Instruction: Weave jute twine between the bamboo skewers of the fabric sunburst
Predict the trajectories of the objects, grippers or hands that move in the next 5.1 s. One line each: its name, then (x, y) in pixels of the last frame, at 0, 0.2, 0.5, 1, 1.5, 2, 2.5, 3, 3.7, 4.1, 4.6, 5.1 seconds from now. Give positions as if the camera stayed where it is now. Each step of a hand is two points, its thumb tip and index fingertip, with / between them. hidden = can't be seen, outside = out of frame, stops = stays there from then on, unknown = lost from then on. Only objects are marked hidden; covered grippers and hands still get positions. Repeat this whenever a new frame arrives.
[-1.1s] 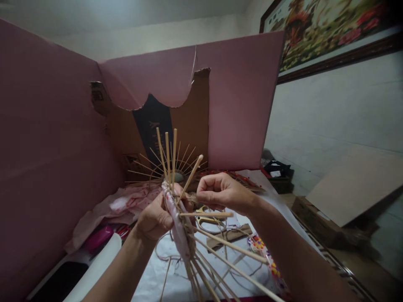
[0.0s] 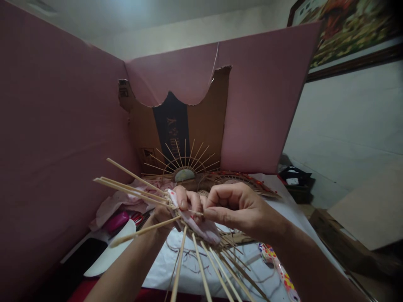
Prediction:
polka-dot fabric sunburst with bamboo skewers: (194, 222) (194, 222) (196, 215) (194, 213) (192, 213) (190, 218) (191, 220) (192, 217) (192, 220) (190, 222) (192, 226) (193, 227)
jute twine: (201, 215) (201, 215) (212, 202) (233, 178) (235, 178) (248, 174) (250, 166) (244, 168) (248, 167) (243, 175) (225, 188) (224, 187)
left hand: (173, 209)/(181, 208) (174, 210)/(183, 208) (190, 216)/(193, 200) (202, 215)/(203, 186) (201, 215)/(202, 184) (202, 218)/(205, 191) (204, 221)/(208, 193) (201, 221)/(208, 187) (202, 226)/(206, 193) (200, 226)/(205, 194) (199, 230)/(206, 195) (198, 230)/(205, 196)
right hand: (202, 214)/(212, 220) (201, 215)/(211, 220) (213, 204)/(221, 206) (235, 177)/(241, 181) (238, 176)/(245, 183) (260, 168)/(261, 175) (256, 159)/(261, 168) (246, 168)/(254, 172) (251, 162)/(259, 169) (249, 171)/(249, 172) (233, 190)/(224, 186) (227, 186)/(228, 192)

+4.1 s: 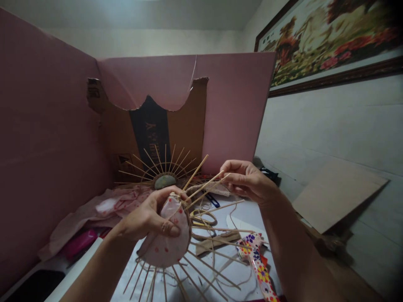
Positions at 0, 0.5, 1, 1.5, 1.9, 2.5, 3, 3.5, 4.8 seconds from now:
polka-dot fabric sunburst with bamboo skewers: (167, 233) (170, 237) (171, 238) (169, 236) (168, 234) (171, 233) (171, 233) (171, 232) (172, 242)
jute twine: (219, 180) (203, 194) (202, 193) (196, 209) (195, 206) (193, 211) (194, 210) (199, 207) (197, 219)
left hand: (178, 236)/(184, 201) (176, 240)/(185, 202) (175, 241)/(184, 203) (174, 238)/(183, 202) (174, 235)/(182, 199) (175, 232)/(181, 196) (174, 234)/(180, 198) (175, 236)/(183, 197) (166, 252)/(182, 204)
right hand: (224, 176)/(224, 177) (210, 196)/(202, 192) (204, 192)/(206, 198) (197, 209)/(203, 212) (197, 209)/(197, 205) (196, 213)/(195, 209) (197, 213)/(197, 209) (203, 210)/(201, 206) (201, 222)/(199, 218)

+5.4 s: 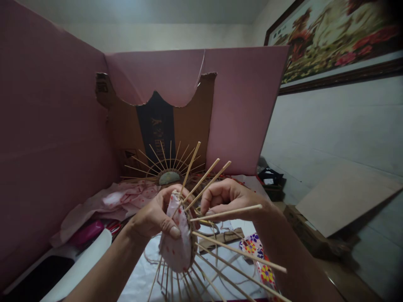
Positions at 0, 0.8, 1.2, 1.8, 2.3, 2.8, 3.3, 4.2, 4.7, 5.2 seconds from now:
polka-dot fabric sunburst with bamboo skewers: (178, 233) (174, 220) (176, 223) (175, 216) (174, 215) (172, 212) (170, 215) (165, 220) (166, 217) (168, 215)
jute twine: (202, 215) (230, 182) (231, 169) (213, 227) (198, 236) (209, 231) (238, 182) (197, 218) (205, 211) (211, 206)
left hand: (177, 241)/(186, 202) (183, 221)/(186, 196) (187, 224)/(190, 200) (187, 209)/(185, 187) (186, 205)/(183, 181) (181, 206)/(177, 183) (177, 213)/(177, 187) (165, 215)/(169, 183) (170, 207)/(172, 179) (175, 200)/(174, 177)
right hand: (206, 218)/(203, 214) (231, 178)/(236, 182) (231, 164)/(238, 172) (212, 234)/(222, 232) (205, 237)/(208, 242) (212, 231)/(219, 235) (238, 180)/(243, 186) (197, 223)/(209, 224) (206, 214)/(214, 216) (210, 208)/(221, 210)

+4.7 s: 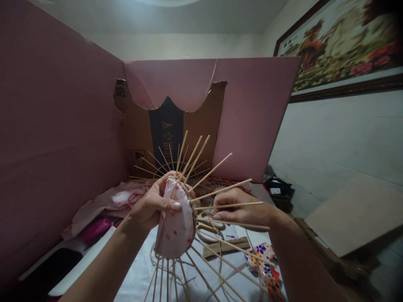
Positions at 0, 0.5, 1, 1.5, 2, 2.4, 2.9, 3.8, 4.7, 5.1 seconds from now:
jute twine: (212, 216) (218, 211) (224, 205) (241, 179) (239, 176) (223, 201) (218, 209) (237, 195) (245, 205) (221, 212)
left hand: (180, 209)/(182, 181) (184, 202)/(184, 179) (185, 203)/(184, 180) (189, 210)/(187, 186) (188, 215)/(188, 189) (184, 213)/(187, 185) (187, 214)/(189, 186) (187, 212)/(188, 185) (183, 211)/(185, 183) (177, 213)/(180, 183)
right hand: (213, 218)/(220, 222) (217, 212)/(228, 216) (223, 205)/(232, 209) (242, 177)/(247, 183) (238, 173)/(243, 179) (223, 201)/(231, 205) (218, 212)/(226, 216) (238, 194)/(246, 201) (247, 203)/(257, 210) (220, 217)/(230, 219)

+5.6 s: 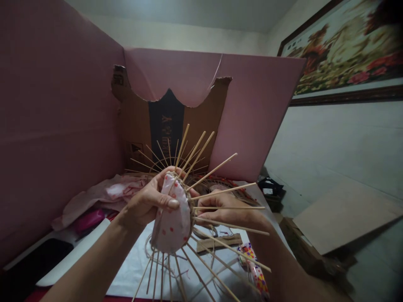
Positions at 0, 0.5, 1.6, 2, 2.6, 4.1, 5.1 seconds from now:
polka-dot fabric sunburst with bamboo skewers: (173, 214) (173, 216) (176, 209) (177, 209) (176, 209) (176, 206) (171, 205)
jute twine: (196, 217) (201, 205) (221, 186) (234, 177) (225, 188) (231, 231) (210, 206)
left hand: (178, 207)/(181, 177) (180, 207)/(189, 177) (185, 196)/(186, 178) (186, 196)/(186, 178) (183, 196)/(185, 178) (183, 188)/(182, 177) (173, 185)/(172, 175)
right hand: (195, 222)/(211, 221) (197, 207)/(207, 212) (219, 186)/(229, 192) (233, 173)/(241, 184) (223, 187)/(237, 191) (229, 236)/(243, 240) (211, 207)/(220, 210)

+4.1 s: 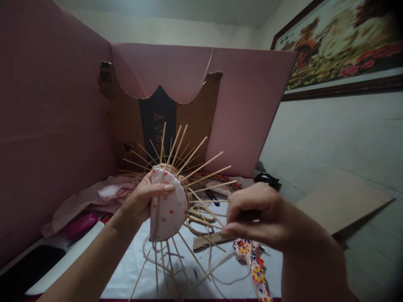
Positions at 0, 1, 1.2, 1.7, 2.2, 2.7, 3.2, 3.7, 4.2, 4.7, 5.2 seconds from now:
polka-dot fabric sunburst with bamboo skewers: (168, 206) (162, 205) (166, 206) (171, 208) (165, 202) (164, 200) (160, 196) (159, 196) (162, 196) (153, 193) (159, 185)
jute twine: (223, 228) (204, 204) (189, 213) (193, 210) (202, 198) (215, 198) (217, 193) (223, 189) (188, 248) (212, 217) (216, 194)
left hand: (175, 187)/(174, 176) (164, 185)/(164, 175) (168, 186)/(168, 173) (174, 185)/(179, 171) (167, 180)/(166, 173) (163, 176)/(164, 166) (162, 174)/(161, 164) (163, 173)/(160, 163) (163, 173)/(164, 160) (153, 169)/(153, 161) (159, 158)/(160, 148)
right hand: (221, 233)/(235, 236) (204, 205)/(214, 207) (187, 220)/(198, 220) (182, 221)/(189, 221) (201, 200)/(210, 202) (214, 199)/(225, 202) (215, 194)/(226, 200) (224, 186)/(230, 196) (191, 253)/(196, 261) (213, 220)/(225, 227) (215, 195)/(228, 204)

